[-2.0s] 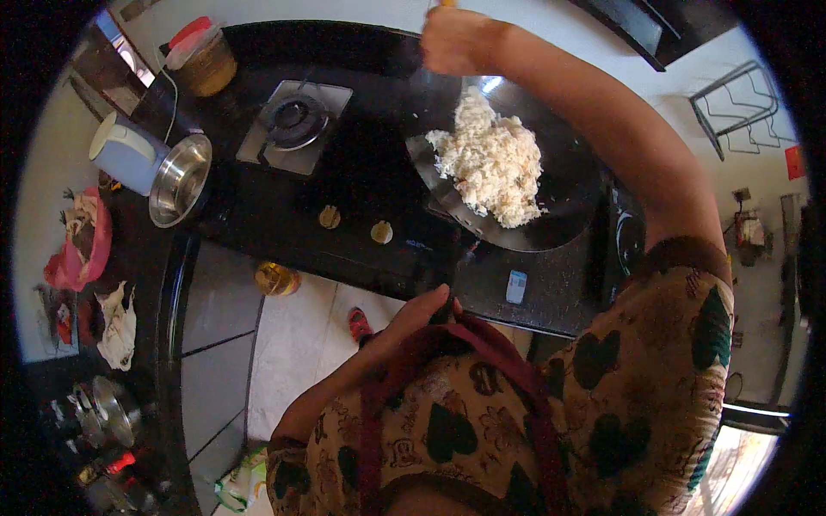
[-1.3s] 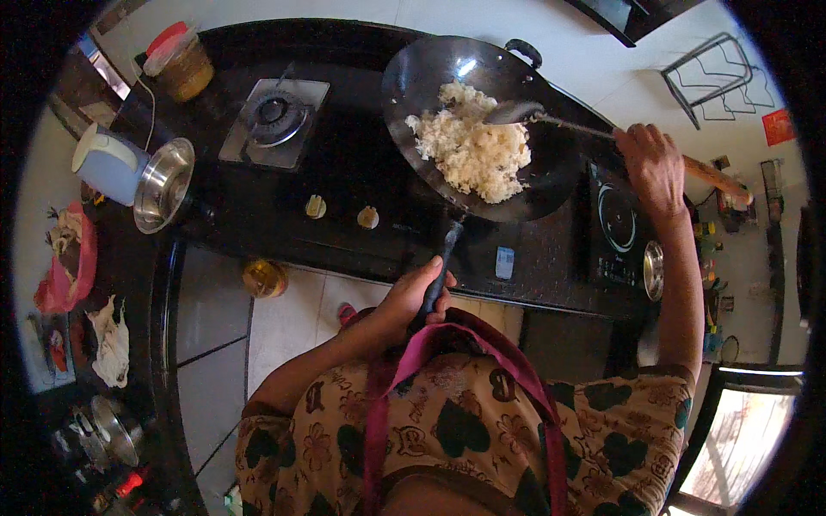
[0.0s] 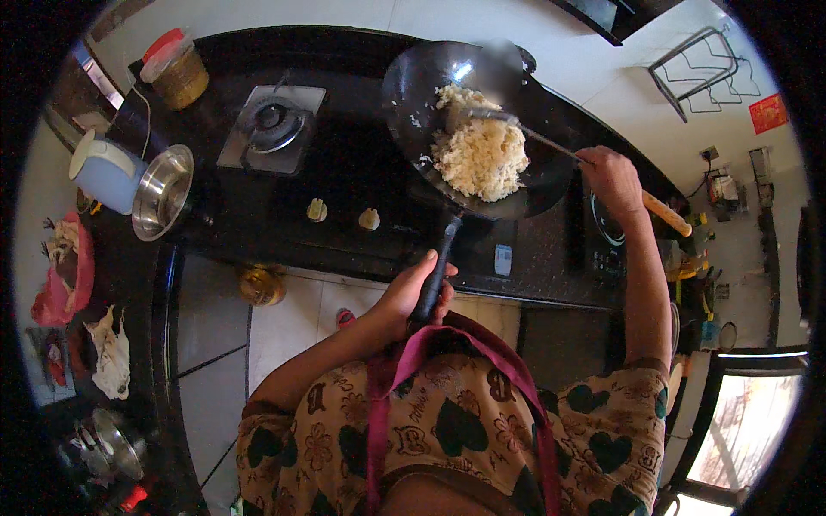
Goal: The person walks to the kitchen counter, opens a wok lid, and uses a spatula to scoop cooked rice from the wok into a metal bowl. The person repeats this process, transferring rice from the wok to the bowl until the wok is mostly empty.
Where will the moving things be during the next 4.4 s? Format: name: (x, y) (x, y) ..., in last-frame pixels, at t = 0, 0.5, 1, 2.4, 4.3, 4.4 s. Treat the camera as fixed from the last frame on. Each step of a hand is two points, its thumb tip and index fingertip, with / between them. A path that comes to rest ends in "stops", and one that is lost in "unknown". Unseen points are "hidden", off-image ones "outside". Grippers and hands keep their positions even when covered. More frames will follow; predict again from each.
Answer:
metal spatula with wooden handle: (563, 150) (536, 123) (519, 127) (542, 159) (571, 192) (564, 192)
left hand: (429, 250)/(453, 272) (424, 257)/(447, 276) (425, 259)/(447, 277) (467, 287)/(474, 306) (464, 286)/(471, 294) (463, 285)/(471, 294)
right hand: (585, 162)/(581, 154) (532, 117)/(533, 119) (537, 133)/(534, 129) (566, 159)/(565, 157) (602, 181)/(602, 182) (597, 183)/(597, 185)

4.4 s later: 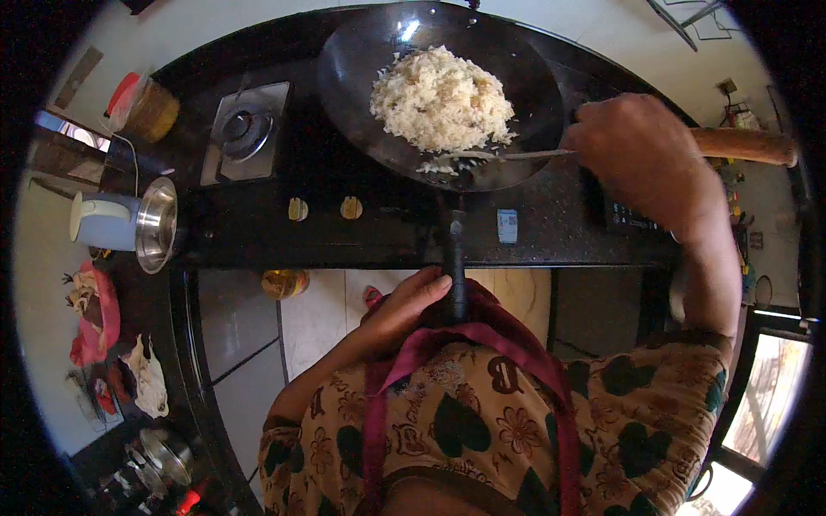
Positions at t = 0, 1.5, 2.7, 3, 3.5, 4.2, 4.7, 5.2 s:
metal spatula with wooden handle: (558, 154) (552, 106) (593, 142) (572, 140) (526, 135) (551, 145) (549, 139) (564, 135)
stainless steel bowl: (157, 226) (157, 226) (159, 213) (160, 220) (168, 193) (317, 103) (412, 100) (410, 101)
left hand: (449, 276)/(465, 281) (152, 289)/(167, 282) (155, 258)/(164, 258) (168, 269)/(170, 268) (159, 268)/(153, 250) (230, 159)/(218, 115) (330, 112)/(311, 73) (331, 121)/(313, 81)
right hand: (598, 138)/(598, 140) (591, 121)/(579, 99) (622, 153)/(624, 151) (598, 148)/(601, 147) (543, 145)/(544, 146) (573, 164)/(574, 161) (584, 177)/(581, 149) (600, 170)/(601, 155)

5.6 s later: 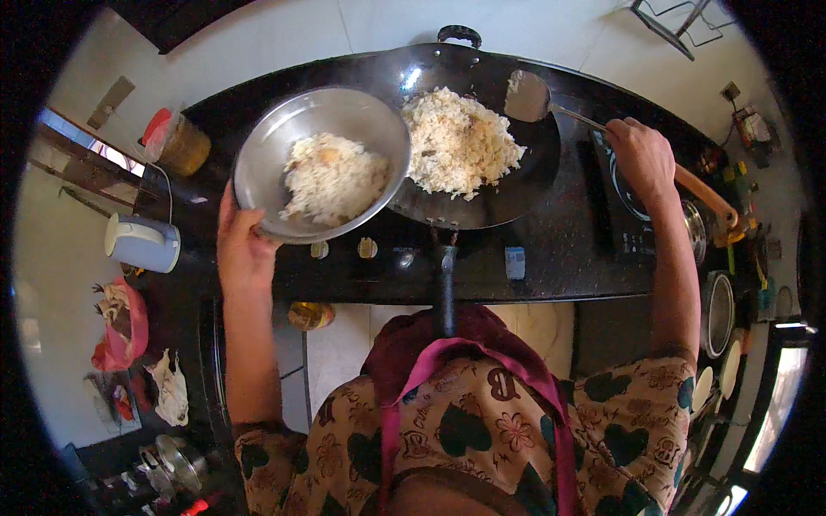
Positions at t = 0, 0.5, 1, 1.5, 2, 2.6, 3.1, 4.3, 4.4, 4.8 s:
metal spatula with wooden handle: (591, 123) (519, 150) (541, 147) (537, 154) (557, 146) (519, 184) (532, 157) (511, 210) (514, 212) (561, 148)
stainless steel bowl: (323, 165) (288, 217) (324, 190) (327, 190) (345, 183) (403, 153) (391, 168) (408, 190) (404, 189) (380, 178)
left hand: (256, 211)/(243, 175) (229, 274)/(212, 238) (252, 241)/(240, 196) (256, 240)/(241, 197) (265, 227)/(254, 181) (343, 175)/(326, 137) (333, 200)/(309, 152) (335, 209)/(328, 160) (333, 208)/(324, 162) (305, 208)/(291, 164)
right hand: (615, 131)/(616, 129) (536, 155)/(535, 154) (557, 157)/(558, 155) (557, 165)/(559, 163) (578, 160)/(579, 157) (564, 213)/(551, 184) (585, 191)/(583, 174) (549, 229)/(546, 219) (550, 229)/(547, 222) (596, 187)/(593, 183)

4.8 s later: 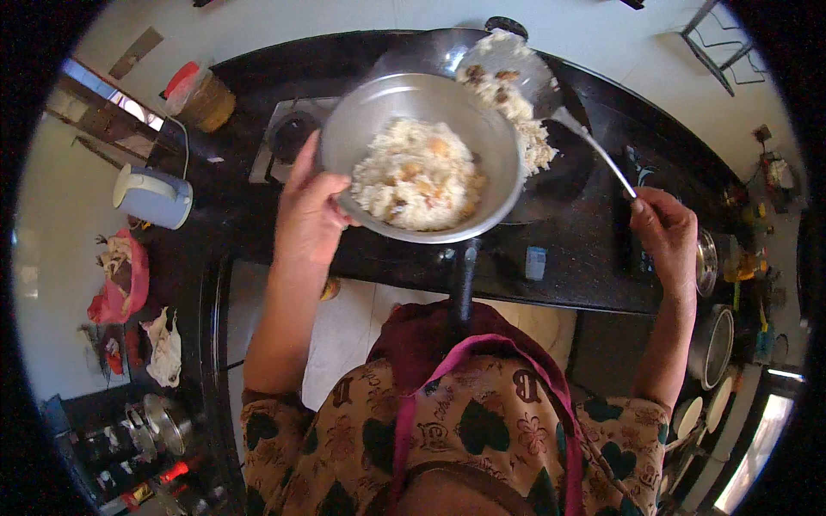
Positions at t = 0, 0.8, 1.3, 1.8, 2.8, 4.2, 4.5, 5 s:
metal spatula with wooden handle: (604, 157) (619, 166) (559, 201) (542, 213) (566, 212) (549, 212) (540, 225) (631, 183)
stainless steel bowl: (422, 157) (398, 154) (407, 166) (429, 185) (415, 163) (436, 183) (439, 184) (409, 163)
left hand: (341, 177)/(329, 129) (326, 181)/(305, 128) (337, 196)/(316, 137) (350, 196)/(346, 139) (341, 185)/(329, 134) (358, 192)/(346, 139) (363, 194)/(356, 141) (325, 187)/(312, 138)
right hand: (632, 203)/(629, 198) (654, 222)/(655, 208) (602, 232)/(600, 215) (580, 235)/(578, 221) (608, 242)/(606, 227) (591, 244)/(588, 230) (575, 249)/(573, 235) (651, 234)/(652, 224)

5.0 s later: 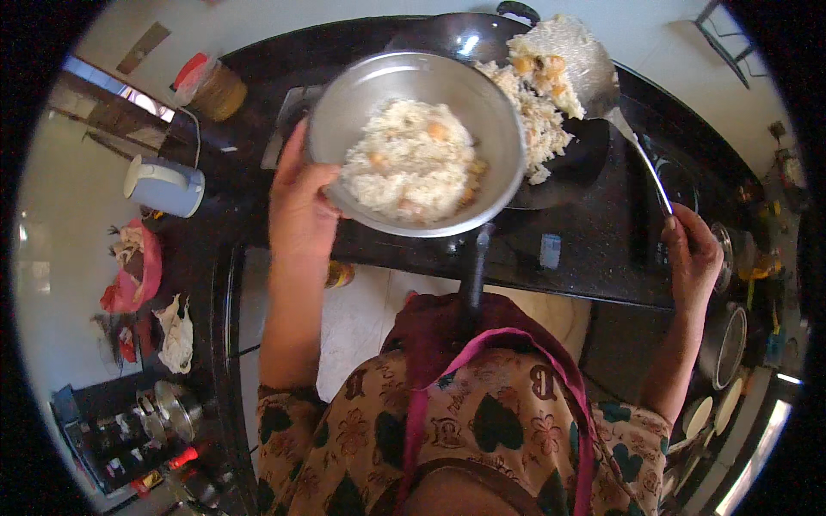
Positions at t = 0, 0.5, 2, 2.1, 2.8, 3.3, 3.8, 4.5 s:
metal spatula with wooden handle: (648, 168) (646, 176) (546, 198) (547, 192) (629, 193) (592, 195) (553, 167) (616, 140)
stainless steel bowl: (417, 143) (403, 147) (443, 166) (442, 165) (344, 134) (332, 156) (340, 155) (342, 157)
left hand: (330, 168)/(318, 120) (320, 178)/(302, 130) (364, 179)/(350, 123) (364, 179)/(351, 123) (270, 181)/(254, 145) (268, 202)/(250, 168) (267, 199)/(253, 162) (271, 199)/(257, 163)
right hand: (668, 222)/(669, 211) (670, 228)/(674, 216) (582, 221)/(580, 209) (584, 219)/(583, 209) (660, 228)/(658, 207) (625, 205)/(627, 202) (574, 184)/(574, 183) (640, 139)/(647, 140)

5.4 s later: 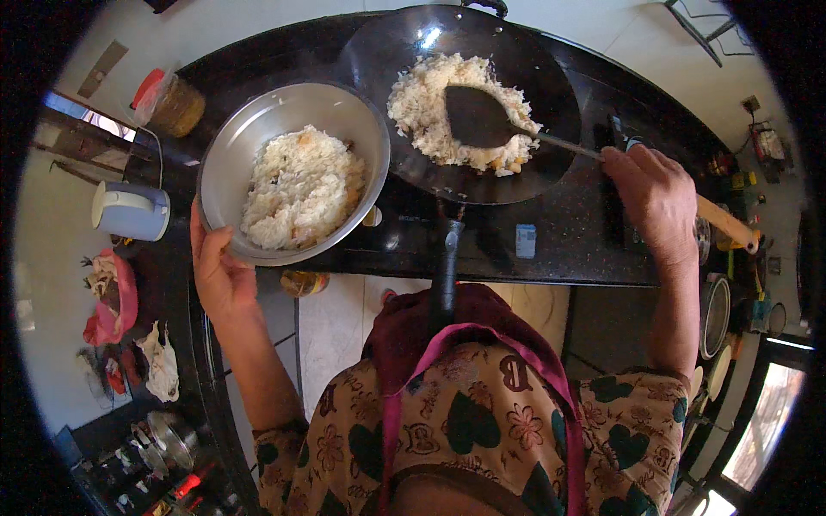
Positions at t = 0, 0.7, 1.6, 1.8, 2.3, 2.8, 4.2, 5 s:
metal spatula with wooden handle: (583, 151) (560, 112) (588, 147) (539, 134) (552, 142) (570, 146) (597, 77) (558, 97)
stainless steel bowl: (294, 174) (296, 174) (296, 175) (302, 171) (303, 168) (396, 147) (324, 180) (340, 167)
left hand: (227, 229)/(208, 193) (227, 233)/(207, 197) (227, 235)/(206, 199) (230, 230)/(211, 192) (223, 227)/(203, 184) (303, 178)/(288, 125) (255, 242)/(231, 204) (261, 222)/(239, 185)
right hand: (621, 171)/(617, 159) (583, 126)/(583, 121) (615, 146)/(622, 150) (560, 141)/(565, 144) (576, 161)/(575, 154) (618, 184)/(617, 162) (612, 83)/(617, 81) (581, 109)/(580, 103)

